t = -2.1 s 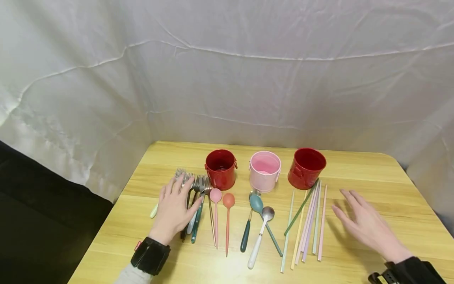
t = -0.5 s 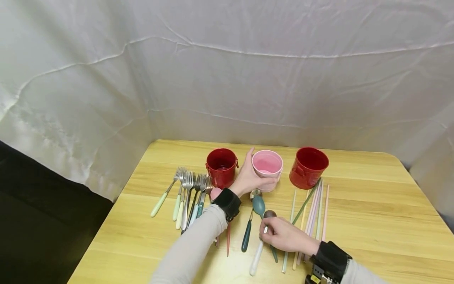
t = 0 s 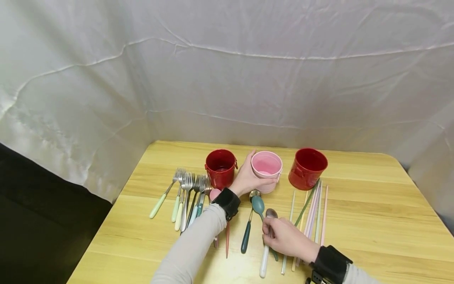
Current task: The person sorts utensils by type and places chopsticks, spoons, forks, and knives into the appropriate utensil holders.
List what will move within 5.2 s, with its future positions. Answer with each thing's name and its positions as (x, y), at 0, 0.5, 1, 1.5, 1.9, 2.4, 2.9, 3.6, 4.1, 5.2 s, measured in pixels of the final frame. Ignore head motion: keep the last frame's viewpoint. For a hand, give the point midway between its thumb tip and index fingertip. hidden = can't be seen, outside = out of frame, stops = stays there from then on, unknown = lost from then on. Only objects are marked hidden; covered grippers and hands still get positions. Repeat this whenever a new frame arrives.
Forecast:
steel spoon with white handle: (267, 241) (274, 236) (292, 211) (297, 170) (284, 143) (255, 164) stops
teal spoon: (263, 219) (263, 219) (263, 219) (263, 219) (263, 219) (263, 219) (263, 219) (263, 219) (264, 229) (275, 236)
right hand: (267, 235) (274, 228) (289, 206) (296, 166) (283, 143) (274, 154) (286, 173) (266, 220) (260, 228) (273, 232)

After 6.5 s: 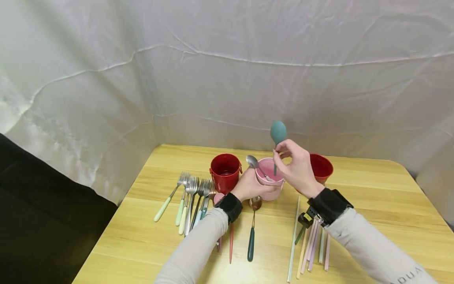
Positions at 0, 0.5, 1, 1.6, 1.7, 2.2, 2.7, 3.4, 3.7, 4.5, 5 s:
teal spoon: (277, 150) (281, 161) (277, 164) stops
gold spoon with dark green handle: (253, 228) (253, 228) (253, 228) (253, 228) (253, 228) (252, 228) (255, 230) (264, 243) (266, 244) (271, 240) (281, 243)
right hand: (276, 154) (279, 167) (285, 186) (266, 220) (262, 224) (251, 227) (254, 230) (260, 239) (261, 240) (271, 238) (282, 240)

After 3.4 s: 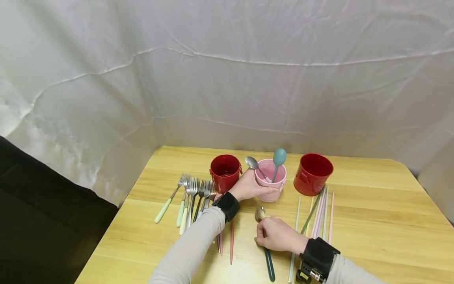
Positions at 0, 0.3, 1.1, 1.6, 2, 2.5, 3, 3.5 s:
gold spoon with dark green handle: (265, 243) (267, 244) (272, 240) (282, 243) (290, 226) (291, 179) (284, 152) (262, 166)
right hand: (260, 240) (262, 240) (272, 238) (283, 240) (293, 222) (291, 176) (284, 153) (284, 170)

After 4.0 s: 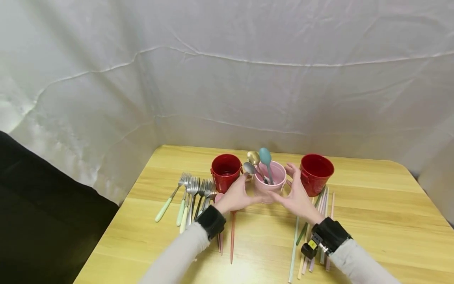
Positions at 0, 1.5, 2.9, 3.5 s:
coral spoon: (233, 230) (233, 228) (231, 199) (246, 159)
left hand: (262, 185) (234, 221) (237, 188) (246, 154)
right hand: (280, 178) (267, 175) stops

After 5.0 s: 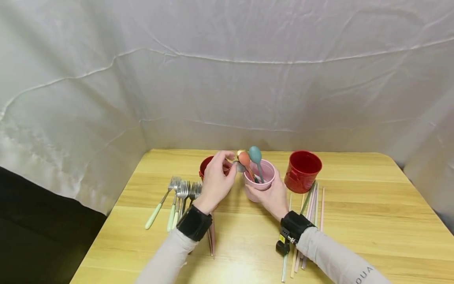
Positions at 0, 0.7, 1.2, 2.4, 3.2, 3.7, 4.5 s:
pink spoon: (214, 227) (214, 227) (212, 224) (216, 226) (221, 217) (223, 195) (240, 153)
left hand: (237, 160) (213, 198) (215, 221) (217, 230) (222, 218) (226, 198) (243, 155)

